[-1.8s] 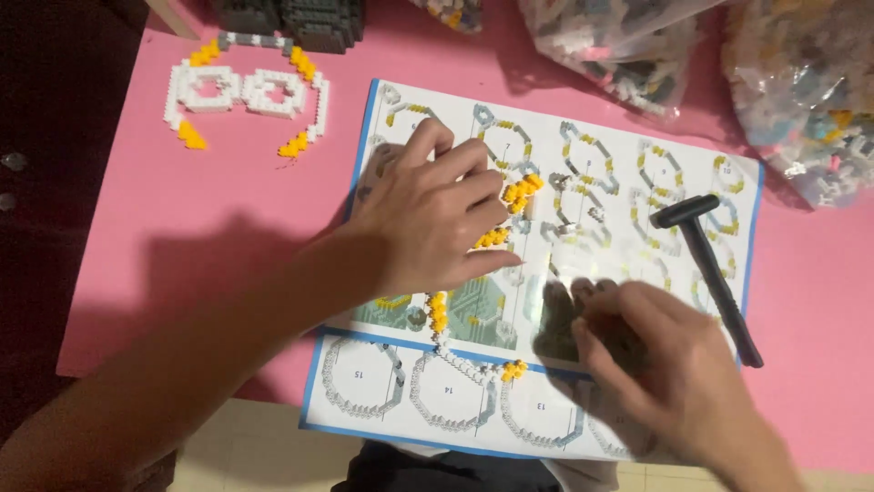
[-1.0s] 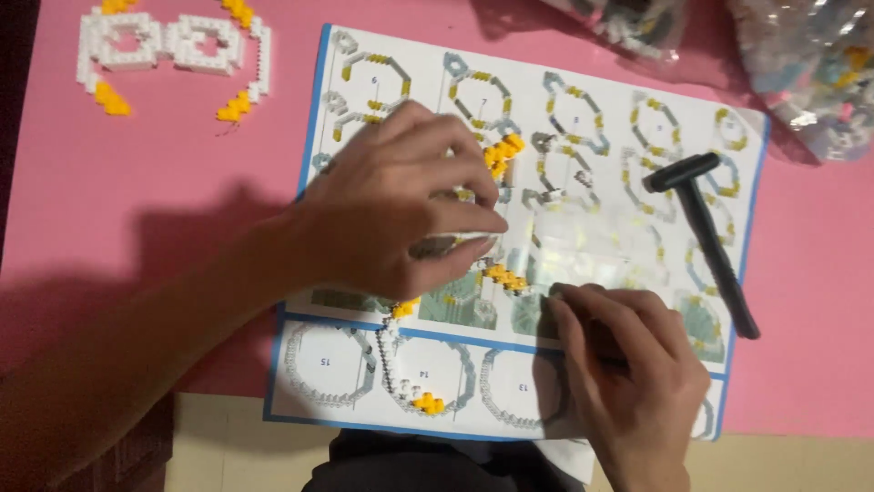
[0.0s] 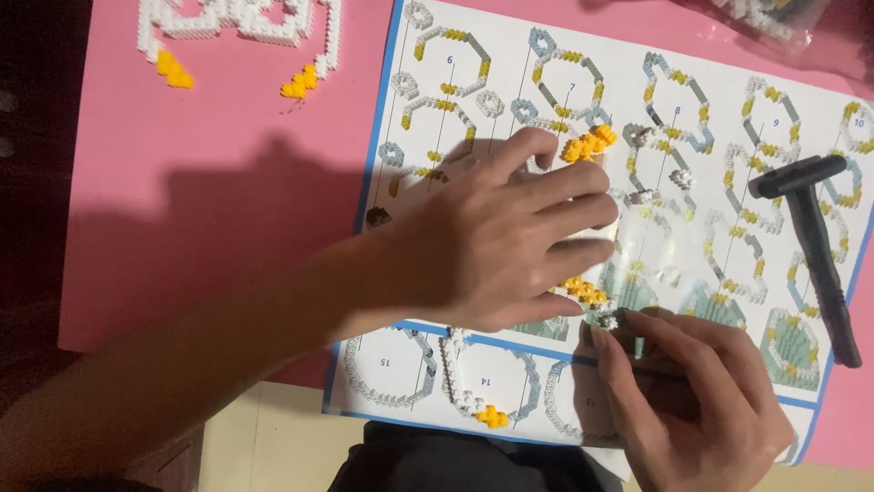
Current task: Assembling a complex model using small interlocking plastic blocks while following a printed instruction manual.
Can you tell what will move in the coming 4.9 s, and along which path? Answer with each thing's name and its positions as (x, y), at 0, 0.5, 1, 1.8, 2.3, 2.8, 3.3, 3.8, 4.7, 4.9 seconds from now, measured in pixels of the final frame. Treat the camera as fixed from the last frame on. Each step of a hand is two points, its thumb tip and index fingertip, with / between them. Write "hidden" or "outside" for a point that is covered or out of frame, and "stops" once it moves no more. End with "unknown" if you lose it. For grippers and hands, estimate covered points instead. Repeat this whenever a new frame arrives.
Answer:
curved white and yellow block assembly: (452, 344) (444, 348) (502, 351) (495, 359) (496, 364) (502, 374) (502, 371) (502, 372) (509, 372) (510, 373)
small white block: (606, 321) (606, 322) (614, 317) (628, 307) (629, 310) (629, 312) (624, 309) (623, 313) (633, 307) (629, 307)
left hand: (581, 307)/(600, 238) (590, 248)/(553, 272) (590, 308)/(629, 267) (611, 303)/(626, 303) (602, 296)/(627, 295) (599, 301)/(627, 296) (602, 301)/(632, 293) (598, 301)/(628, 294) stops
right hand: (599, 329)/(635, 320) (606, 337)/(637, 310) (623, 325)/(630, 315) (631, 317)/(644, 309) (629, 317)/(648, 308) (636, 314)/(643, 306) (634, 310)/(636, 307) (636, 315)/(644, 314) (646, 310)/(650, 299) (643, 313)/(651, 300)

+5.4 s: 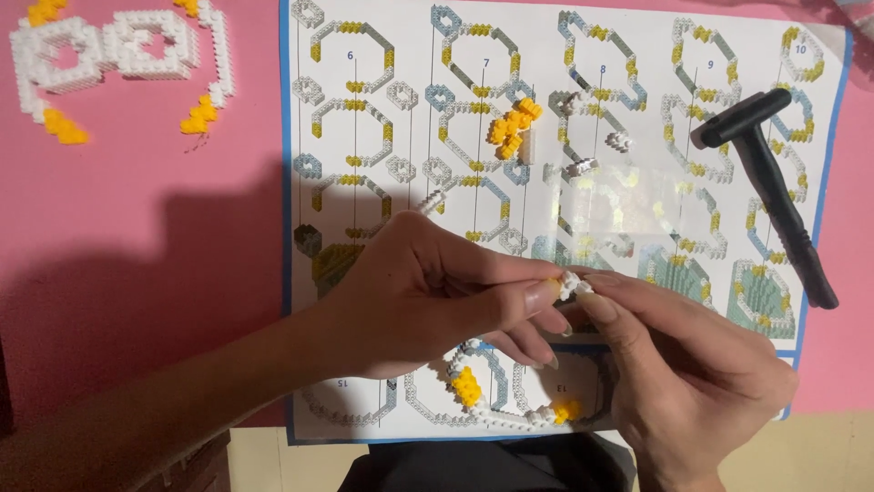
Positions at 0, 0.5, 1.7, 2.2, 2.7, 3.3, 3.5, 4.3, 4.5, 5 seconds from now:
black toy hammer: (769, 184) (769, 184) (769, 184) (794, 210) (669, 317) (635, 303) (831, 259) (819, 215) (799, 207) (813, 249)
curved white and yellow block assembly: (464, 381) (460, 387) (457, 425) (473, 447) stops
small white block: (582, 287) (564, 286) hidden hidden hidden hidden hidden hidden hidden hidden
left hand: (532, 301)/(569, 281) (535, 304)/(563, 286) (552, 301)/(560, 231) (509, 367)/(534, 123) (504, 354)/(529, 127) (511, 352)/(541, 127) (514, 338)/(543, 110) (491, 213)/(467, 67) (489, 213)/(460, 78) (493, 210)/(481, 93)
right hand: (595, 290)/(604, 274) (582, 295)/(577, 295) (851, 292)/outside (871, 304)/outside (687, 401)/(665, 389) (657, 400)/(639, 387) (774, 385)/(755, 398) (864, 306)/outside (824, 296)/(870, 272) (774, 440)/(806, 365)

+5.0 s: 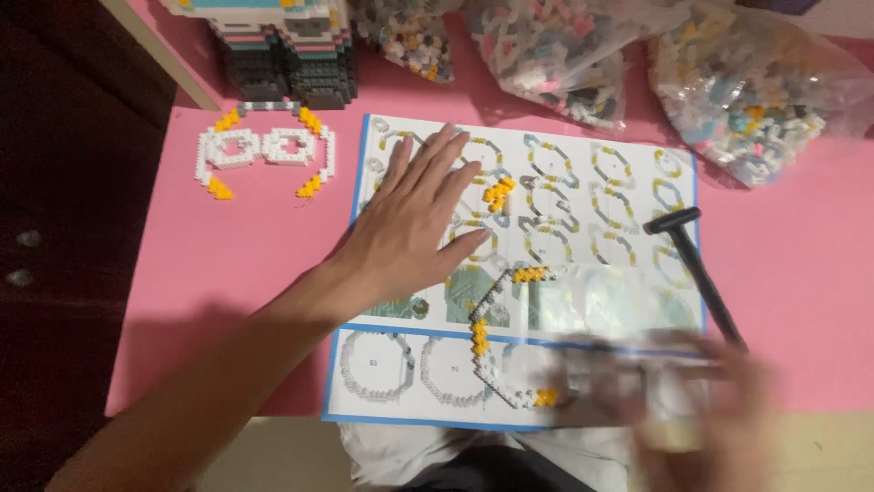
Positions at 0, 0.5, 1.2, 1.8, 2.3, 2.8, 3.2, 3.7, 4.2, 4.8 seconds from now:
curved white and yellow block assembly: (479, 333) (463, 380) (562, 154) (549, 185) (546, 192) (563, 205) (567, 213) (565, 214) (566, 218) (569, 223)
left hand: (487, 231)/(481, 167) (465, 200)/(449, 150) (538, 167)/(557, 161) (507, 174)/(514, 174) (504, 163)/(512, 175) (518, 188)/(524, 197) (522, 197)/(528, 203) stops
right hand: (687, 396)/(700, 344) (475, 427)/(484, 413) (641, 142)/(641, 145) (573, 210)/(573, 220) (575, 204)/(567, 221) (585, 180)/(553, 199) (575, 188)/(555, 212) stops

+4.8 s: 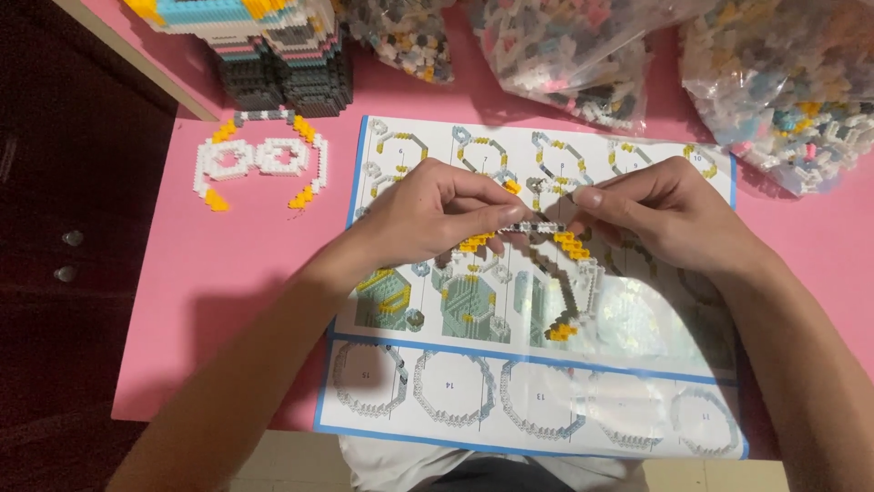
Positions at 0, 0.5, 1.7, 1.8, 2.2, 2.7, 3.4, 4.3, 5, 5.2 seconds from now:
curved white and yellow block assembly: (563, 238) (556, 236) (387, 221) (364, 211) (429, 252) (449, 274) (415, 279) (407, 262) stops
small white block: hidden hidden hidden hidden hidden hidden (547, 196) (545, 202) (528, 209) (524, 212)
left hand: (517, 214)/(528, 218) (514, 213)/(528, 217) (372, 111)/(379, 150) (387, 101)/(381, 154) (474, 174)/(467, 199) (499, 207)/(520, 195) (504, 215)/(514, 236) (495, 200)/(508, 229) (492, 211)/(510, 212) (493, 213)/(508, 217)
right hand: (581, 196)/(559, 221) (578, 195)/(552, 207) (550, 227)/(543, 195) (493, 263)/(473, 219) (473, 280)/(468, 258) (533, 237)/(524, 220) (563, 198)/(548, 212) (553, 211)/(548, 223) (542, 214)/(527, 227) (537, 219)/(523, 233)

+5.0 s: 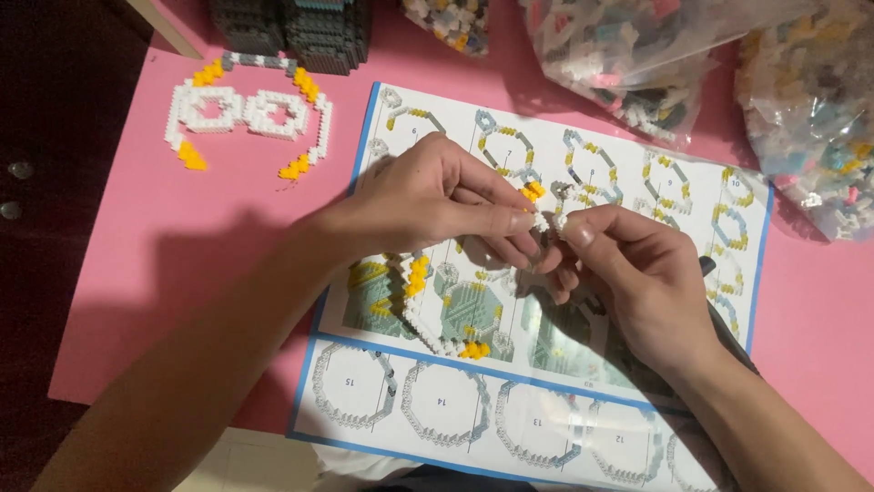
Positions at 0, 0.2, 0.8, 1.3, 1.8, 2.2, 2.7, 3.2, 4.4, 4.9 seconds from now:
left hand: (526, 226)/(541, 224) (526, 228)/(538, 229) (527, 229)/(538, 227) (524, 231)/(539, 224) (525, 232)/(540, 224) (545, 230)/(548, 221) (555, 222)/(553, 216) (538, 232)/(541, 222) (531, 233)/(547, 237) (536, 223)/(547, 235)
right hand: (576, 230)/(555, 242) (570, 236)/(549, 247) (570, 237)/(551, 254) (565, 238)/(545, 260) (561, 230)/(547, 254) (554, 230)/(535, 245) (560, 222)/(545, 243) (552, 230)/(543, 249) (563, 233)/(549, 261) (563, 236)/(550, 261)

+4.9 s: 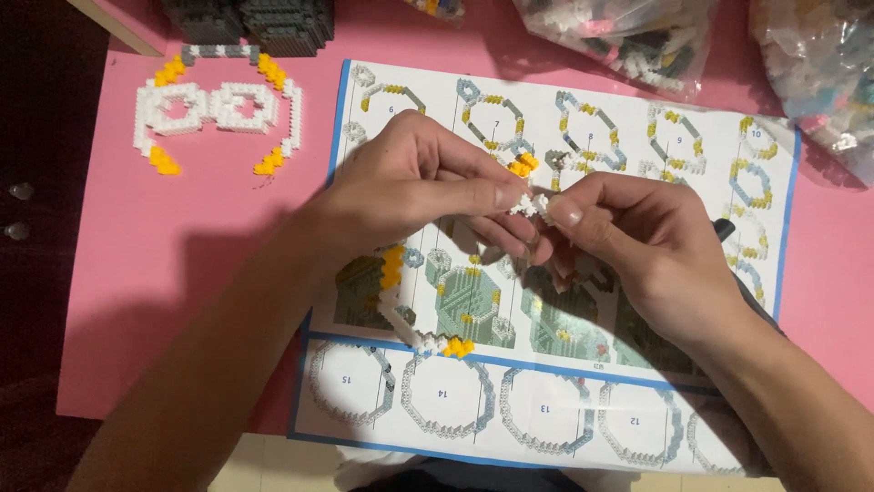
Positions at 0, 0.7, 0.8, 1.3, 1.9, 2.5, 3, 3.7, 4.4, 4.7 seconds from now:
left hand: (520, 200)/(537, 212) (520, 199)/(537, 207) (516, 201)/(536, 202) (532, 204)/(534, 195) (528, 211)/(530, 216) (535, 204)/(538, 205) (511, 217)/(530, 212) stops
right hand: (555, 211)/(544, 239) (553, 212)/(544, 238) (550, 211)/(539, 239) (540, 209)/(538, 223) (532, 212)/(533, 227) (535, 205)/(542, 233) (547, 206)/(543, 222) (551, 206)/(542, 237) (547, 210)/(542, 241) (546, 213)/(541, 244)

